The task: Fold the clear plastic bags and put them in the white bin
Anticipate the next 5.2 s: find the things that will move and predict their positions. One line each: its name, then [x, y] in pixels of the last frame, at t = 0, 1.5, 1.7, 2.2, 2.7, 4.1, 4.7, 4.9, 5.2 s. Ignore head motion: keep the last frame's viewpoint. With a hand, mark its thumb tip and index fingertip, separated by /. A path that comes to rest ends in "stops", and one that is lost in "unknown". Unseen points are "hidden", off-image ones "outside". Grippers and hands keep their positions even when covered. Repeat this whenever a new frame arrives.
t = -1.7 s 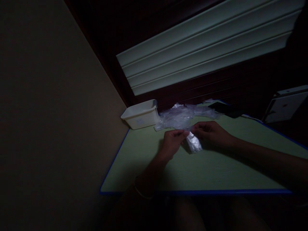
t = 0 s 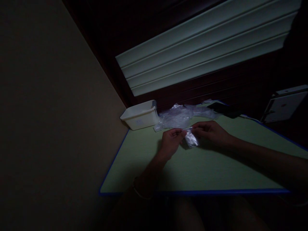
left hand: [188, 132]/[186, 133] [189, 133]/[187, 132] [189, 133]/[186, 132] [189, 133]/[186, 134] [184, 132]/[185, 130] [188, 133]/[187, 132] [190, 139]/[192, 145] [186, 136]/[189, 142] [187, 135]/[187, 135]
right hand: [192, 132]/[191, 133] [197, 132]/[190, 133] [193, 132]/[188, 131] [191, 132]/[190, 134] [193, 130]/[190, 132] [192, 132]/[193, 139] [192, 137]/[192, 142] [194, 131]/[195, 137] [195, 130]/[196, 136]

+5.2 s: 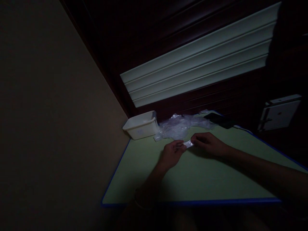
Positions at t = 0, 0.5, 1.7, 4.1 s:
left hand: [185, 145]/[185, 145] [185, 145]/[186, 150] [184, 144]/[185, 149] [144, 114]/[142, 112]
right hand: [192, 140]/[193, 146] [192, 141]/[193, 147] [189, 142]/[191, 146] [189, 143]/[196, 153]

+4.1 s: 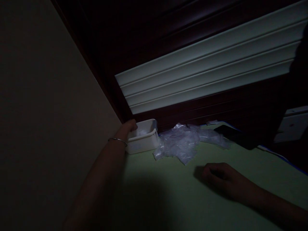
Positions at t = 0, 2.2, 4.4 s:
left hand: [142, 122]/[140, 120] [195, 154]/[204, 159] [196, 159]/[195, 157]
right hand: [201, 172]/[210, 185] [208, 154]/[207, 140] [208, 159]/[210, 161]

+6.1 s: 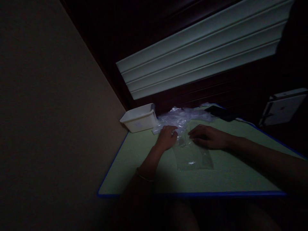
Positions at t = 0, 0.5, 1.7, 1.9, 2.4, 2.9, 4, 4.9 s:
clear plastic bag: [193, 151] [193, 157] [194, 161] [194, 162] [194, 162] stops
left hand: [175, 133]/[178, 128] [177, 134]/[180, 129] [177, 131]/[181, 133] [178, 134]/[181, 139] [180, 134]/[184, 137] [184, 138]/[187, 142] [184, 137]/[187, 141] [171, 135]/[169, 139]
right hand: [196, 142]/[190, 140] [194, 145]/[189, 143] [194, 148]/[184, 142] [194, 145]/[186, 143] [198, 136]/[194, 143] [195, 129]/[196, 128] [194, 124]/[191, 125] [195, 127]/[194, 129]

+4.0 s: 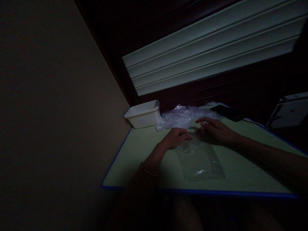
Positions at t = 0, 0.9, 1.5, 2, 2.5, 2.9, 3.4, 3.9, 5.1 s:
clear plastic bag: [200, 158] [199, 158] [198, 156] [186, 160] [186, 161] [183, 157] [182, 151] stops
left hand: [188, 135]/[191, 140] [175, 133]/[173, 136] [174, 144]/[174, 144] [176, 131]/[175, 133] [176, 141]/[172, 142] [174, 137]/[175, 138] [180, 131]/[180, 132] [182, 134]/[182, 128] [183, 126]/[184, 130]
right hand: [200, 123]/[196, 124] [201, 126]/[199, 127] [199, 133]/[196, 132] [199, 142]/[195, 143] [200, 147]/[194, 148] [199, 149]/[194, 147] [198, 152]/[187, 145] [198, 151]/[190, 147] [199, 150]/[198, 152]

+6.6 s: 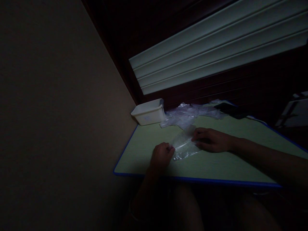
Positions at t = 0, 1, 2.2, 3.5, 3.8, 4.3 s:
clear plastic bag: [185, 146] [188, 146] [187, 149] [192, 148] stops
left hand: [173, 149]/[173, 151] [172, 149]/[176, 148] [171, 148]/[179, 147] [179, 152]/[181, 154] [180, 155]/[182, 155] [176, 152]/[177, 146]
right hand: [198, 146]/[194, 144] [199, 133]/[196, 124] [199, 143]/[197, 140] [198, 130]/[199, 132] [197, 133]/[196, 128] [197, 133]/[196, 128]

